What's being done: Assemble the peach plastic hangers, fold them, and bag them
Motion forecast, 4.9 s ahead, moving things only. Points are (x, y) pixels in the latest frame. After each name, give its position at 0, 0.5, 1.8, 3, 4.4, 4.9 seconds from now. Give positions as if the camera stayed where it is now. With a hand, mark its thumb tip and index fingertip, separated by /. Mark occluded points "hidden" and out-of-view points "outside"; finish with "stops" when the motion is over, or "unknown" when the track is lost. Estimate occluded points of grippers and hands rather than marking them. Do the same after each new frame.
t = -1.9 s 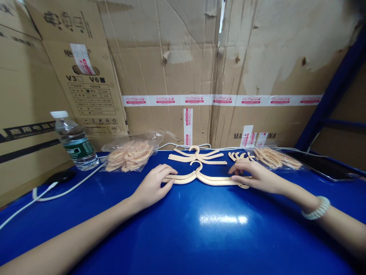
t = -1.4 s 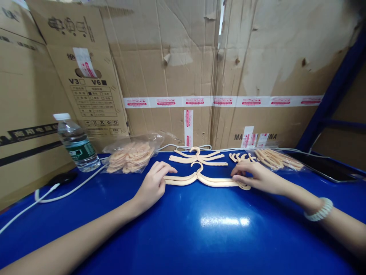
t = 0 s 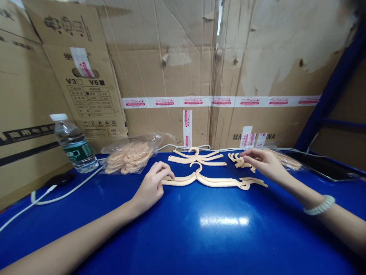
peach plastic hanger: (196, 159) (196, 159) (209, 141) (195, 157) (196, 159) (198, 163)
peach hanger end clip: hidden hidden hidden (245, 159) (244, 152) (236, 158)
left hand: (156, 182)/(173, 180) (157, 184)/(176, 187) (163, 176)/(174, 185) (174, 176)/(179, 177) stops
right hand: (242, 157)/(240, 159) (229, 167)/(221, 162) (236, 159)/(243, 162) (241, 160)/(239, 158) (236, 161)/(236, 163) (233, 168)/(236, 173)

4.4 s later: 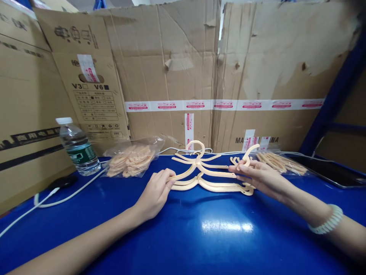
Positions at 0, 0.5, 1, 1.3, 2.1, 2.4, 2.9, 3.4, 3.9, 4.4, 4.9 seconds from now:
peach plastic hanger: (198, 163) (200, 167) (201, 171) (202, 170) (195, 160) (197, 166) (199, 179) (201, 177) (201, 179) (201, 176) (201, 176)
peach hanger end clip: (247, 157) (239, 162) (240, 163) (244, 160) (248, 155) (250, 161) (250, 186) (250, 185) hidden hidden hidden
left hand: (174, 178)/(175, 183) (173, 179)/(176, 183) (174, 181)/(177, 184) (174, 182)/(177, 185) (175, 180)/(177, 180) (171, 175)/(170, 177) (170, 190)/(170, 193) (171, 191)/(174, 193) (176, 193)/(186, 187) (174, 189)/(185, 185) (176, 190)/(185, 183)
right hand: (238, 165)/(239, 167) (235, 173)/(239, 178) (232, 177)/(239, 178) (234, 173)/(241, 175) (241, 162)/(236, 160) (255, 158)/(252, 158) (254, 190)/(256, 189) (247, 189)/(246, 185) (230, 194)/(230, 187) (231, 190)/(230, 185) (230, 189)/(230, 184)

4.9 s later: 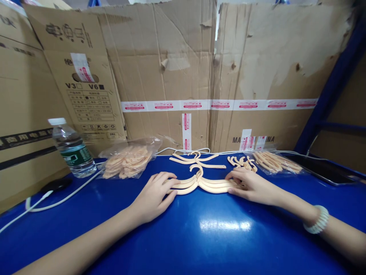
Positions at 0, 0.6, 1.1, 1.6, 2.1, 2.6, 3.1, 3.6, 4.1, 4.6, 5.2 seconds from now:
peach plastic hanger: (197, 160) (197, 160) (197, 160) (197, 160) (197, 160) (197, 162) (197, 161) (195, 160) (197, 164) (197, 165) (198, 170)
peach hanger end clip: hidden hidden hidden hidden hidden hidden hidden (251, 155) (233, 156) (244, 159) (242, 165)
left hand: (174, 191)/(183, 184) (174, 191)/(182, 185) (174, 189)/(183, 184) (173, 186)/(180, 183) (171, 181)/(178, 175) (180, 165)/(182, 161) (183, 164)/(182, 161) (177, 175)/(179, 176) (178, 181)/(181, 181) stops
right hand: (228, 189)/(227, 184) (228, 189)/(227, 183) (235, 170)/(231, 169) (247, 157)/(247, 160) (240, 169)/(235, 165) (241, 172)/(234, 169) (239, 169)/(237, 172) (251, 152)/(250, 152) (238, 168)/(236, 158) (236, 170)/(237, 173) (233, 176)/(238, 178)

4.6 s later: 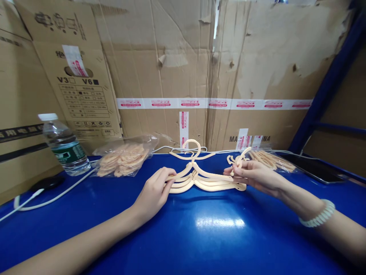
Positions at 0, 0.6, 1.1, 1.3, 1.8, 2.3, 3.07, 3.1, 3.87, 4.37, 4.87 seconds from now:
peach plastic hanger: (193, 163) (194, 169) (195, 171) (194, 171) (189, 161) (194, 174) (194, 173) stops
peach hanger end clip: (240, 157) (238, 164) (236, 163) (237, 161) (241, 156) (244, 177) (241, 177) stops
left hand: (173, 179)/(176, 178) (173, 179)/(175, 180) (173, 180)/(176, 184) (172, 180)/(175, 184) (173, 179)/(177, 176) (168, 183)/(170, 186) (169, 188)/(169, 193) (168, 188)/(169, 193) (173, 191)/(175, 188) stops
right hand: (232, 169)/(232, 172) (229, 175)/(234, 176) (227, 177)/(233, 175) (226, 174)/(232, 173) (232, 162)/(229, 161) (248, 177)/(246, 176) (244, 185)/(248, 184) (243, 184)/(247, 183) unknown

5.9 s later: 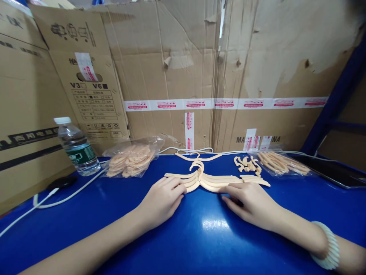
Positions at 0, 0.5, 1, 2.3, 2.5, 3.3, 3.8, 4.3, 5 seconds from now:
peach plastic hanger: (198, 159) (198, 159) (199, 159) (198, 163) (200, 164) (198, 164) (200, 168) (201, 169) (197, 164)
peach hanger end clip: hidden hidden hidden (239, 158) (230, 155) (250, 160) (245, 164) (246, 161) (253, 172)
left hand: (181, 193)/(184, 196) (178, 184)/(184, 181) (184, 159)/(188, 158) (185, 175)/(185, 174) (184, 180)/(191, 177) (181, 179)/(188, 176) (181, 180)/(188, 178) (182, 181)/(189, 177) (178, 176)/(180, 178)
right hand: (226, 198)/(220, 198) (225, 194)/(220, 197) (245, 165)/(237, 169) (248, 154)/(243, 156) (244, 160)/(240, 161) (239, 169)/(241, 173) (235, 173)/(243, 177) (237, 172)/(243, 175) (261, 168)/(257, 165)

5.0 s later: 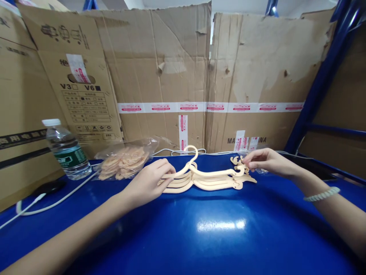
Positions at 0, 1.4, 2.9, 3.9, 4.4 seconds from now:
peach plastic hanger: (193, 183) (193, 183) (199, 173) stops
peach plastic hanger: (193, 180) (193, 180) (199, 170) stops
peach plastic hanger: (193, 176) (193, 176) (198, 167) stops
peach plastic hanger: (193, 172) (193, 172) (198, 165) stops
peach plastic hanger: (190, 164) (195, 172) (197, 162) stops
peach hanger end clip: (241, 170) (238, 175) (239, 166) (234, 162) (234, 162)
pile of small peach clips: (238, 163) (239, 164) (225, 158) stops
left hand: (172, 176)/(174, 178) (177, 199)/(180, 196) (192, 176)/(187, 165) (189, 198)/(196, 197) (187, 199)/(188, 204)
right hand: (247, 166)/(245, 164) (250, 163)/(231, 160) (208, 175)/(209, 163) (209, 188)/(211, 192) (210, 190)/(217, 196)

